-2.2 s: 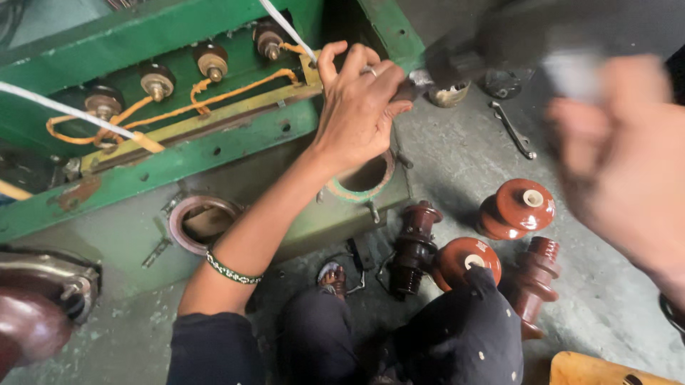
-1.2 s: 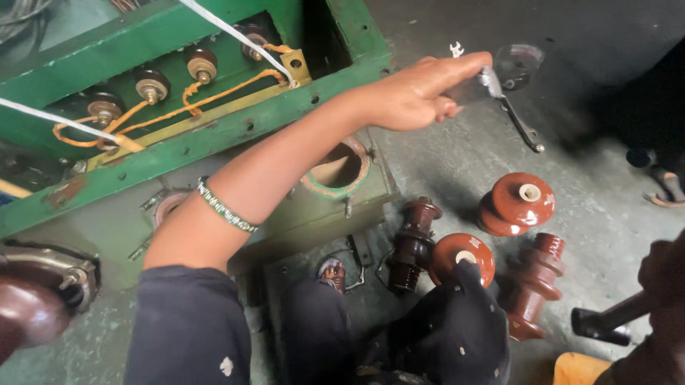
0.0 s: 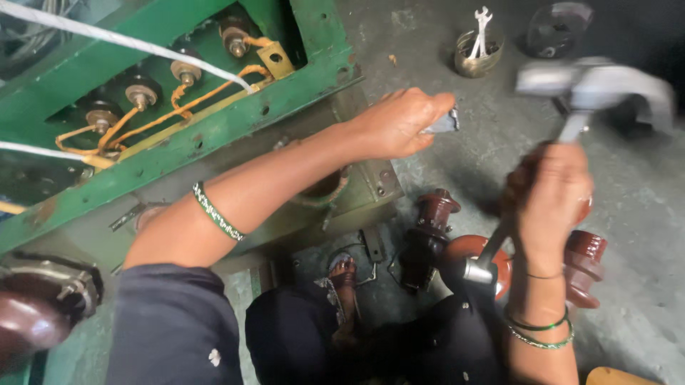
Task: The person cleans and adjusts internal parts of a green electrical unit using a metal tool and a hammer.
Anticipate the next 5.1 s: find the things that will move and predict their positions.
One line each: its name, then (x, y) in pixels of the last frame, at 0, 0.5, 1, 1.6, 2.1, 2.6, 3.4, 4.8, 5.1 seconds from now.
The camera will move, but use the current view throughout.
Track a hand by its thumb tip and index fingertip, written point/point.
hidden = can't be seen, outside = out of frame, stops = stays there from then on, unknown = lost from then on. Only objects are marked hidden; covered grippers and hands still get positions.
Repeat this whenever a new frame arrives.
flat steel chisel: (426, 125) (378, 160) (378, 142) (368, 144) (360, 143) (355, 144) (458, 350) (598, 384) outside
steel claw hammer: (557, 155) (591, 235) (592, 280) (521, 240) (463, 213) (483, 221) (537, 270) outside outside
left hand: (429, 135)/(433, 113) (413, 172)/(427, 166) (424, 147)/(427, 142) (411, 152)/(412, 148) (407, 152)/(409, 149) (399, 144)/(404, 143) (495, 352)/(478, 338) (337, 232)/(335, 232) outside
right hand: (561, 148)/(539, 165) (598, 233)/(571, 249) (623, 283)/(570, 278) (548, 232)/(505, 232) (495, 215)/(465, 226) (506, 211)/(472, 223) (524, 266)/(515, 275) outside/(554, 375) outside/(564, 383)

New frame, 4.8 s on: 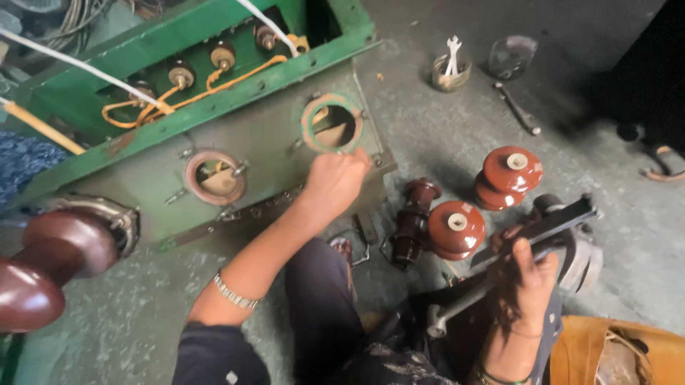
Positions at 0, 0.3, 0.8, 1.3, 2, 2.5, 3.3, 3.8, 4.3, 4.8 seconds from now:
flat steel chisel: (535, 231) (545, 241) (449, 228) (298, 107) (334, 72) (338, 77) (346, 72) (330, 69) (333, 73) (338, 75)
steel claw hammer: (519, 273) (522, 278) (482, 262) (470, 227) (479, 223) (489, 216) (426, 91) (492, 96) (473, 91) (456, 87)
small brown gasket fragment: hidden (156, 297) (387, 203) (557, 134) stops
left hand: (351, 163)/(349, 162) (249, 213)/(245, 212) (445, 282)/(438, 220) (310, 109)/(324, 110) (349, 76)/(344, 59) (350, 80)/(342, 59) (351, 77)/(343, 57) (341, 76)/(323, 53) (341, 79)/(323, 58) (343, 83)/(328, 67)
right hand: (516, 239)/(509, 238) (526, 249)/(516, 242) (452, 243)/(458, 238) (454, 205)/(451, 201) (473, 201)/(481, 192) (500, 198)/(482, 206) (399, 59)/(411, 84) (410, 48)/(423, 65) (388, 54)/(403, 61) (361, 52)/(375, 51)

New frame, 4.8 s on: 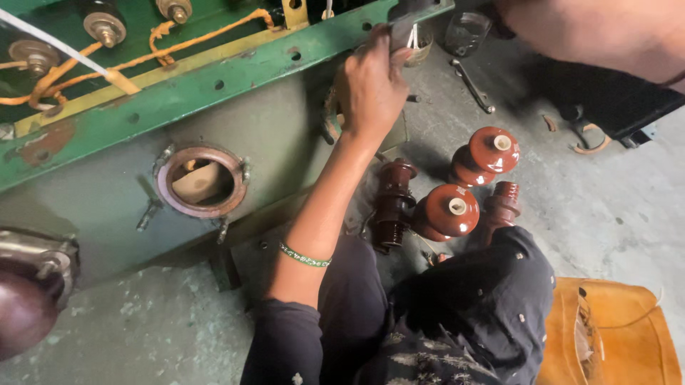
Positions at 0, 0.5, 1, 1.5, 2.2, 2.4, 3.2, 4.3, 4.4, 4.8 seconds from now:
flat steel chisel: (399, 36) (397, 35) (384, 36) (394, 42) (407, 45) (400, 37) (409, 71) (407, 70) (410, 73) (400, 63)
steel claw hammer: (670, 82) (641, 73) (507, 23) (545, 27) (532, 43) (620, 83) outside (494, 29) (488, 24) (612, 95)
left hand: (403, 49)/(388, 23) (399, 49)/(388, 38) (389, 54)/(384, 50) (398, 56)/(387, 46) (405, 61)/(398, 48) (392, 69)/(391, 54) (408, 69)/(407, 59) (406, 79)/(398, 56) (405, 80)/(396, 56) (393, 80)/(393, 56)
right hand: (507, 10)/(516, 12) (490, 20)/(497, 16) (464, 14)/(476, 10) outside (508, 16)/(496, 12) (536, 18)/(526, 13) (633, 91)/(616, 79) (490, 23)/(475, 18) (501, 7)/(492, 11) (508, 31)/(492, 36)

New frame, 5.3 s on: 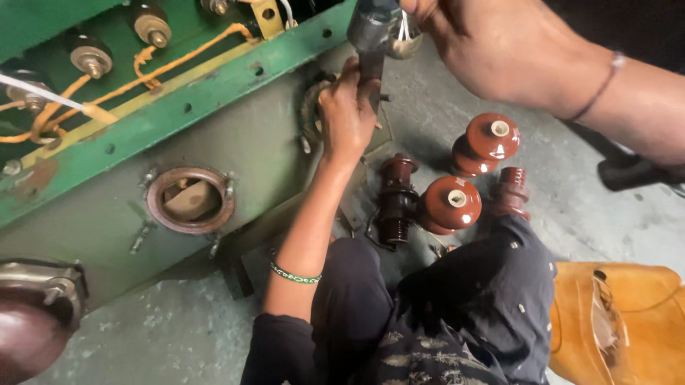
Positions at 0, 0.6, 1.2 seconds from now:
flat steel chisel: (370, 71) (367, 85) (361, 112)
steel claw hammer: (471, 53) (461, 58) (553, 64)
left hand: (363, 81)/(365, 55) (362, 84)/(361, 58) (359, 114)/(349, 123)
right hand: (425, 13)/(424, 17) (425, 34)/(441, 45) outside/(522, 27)

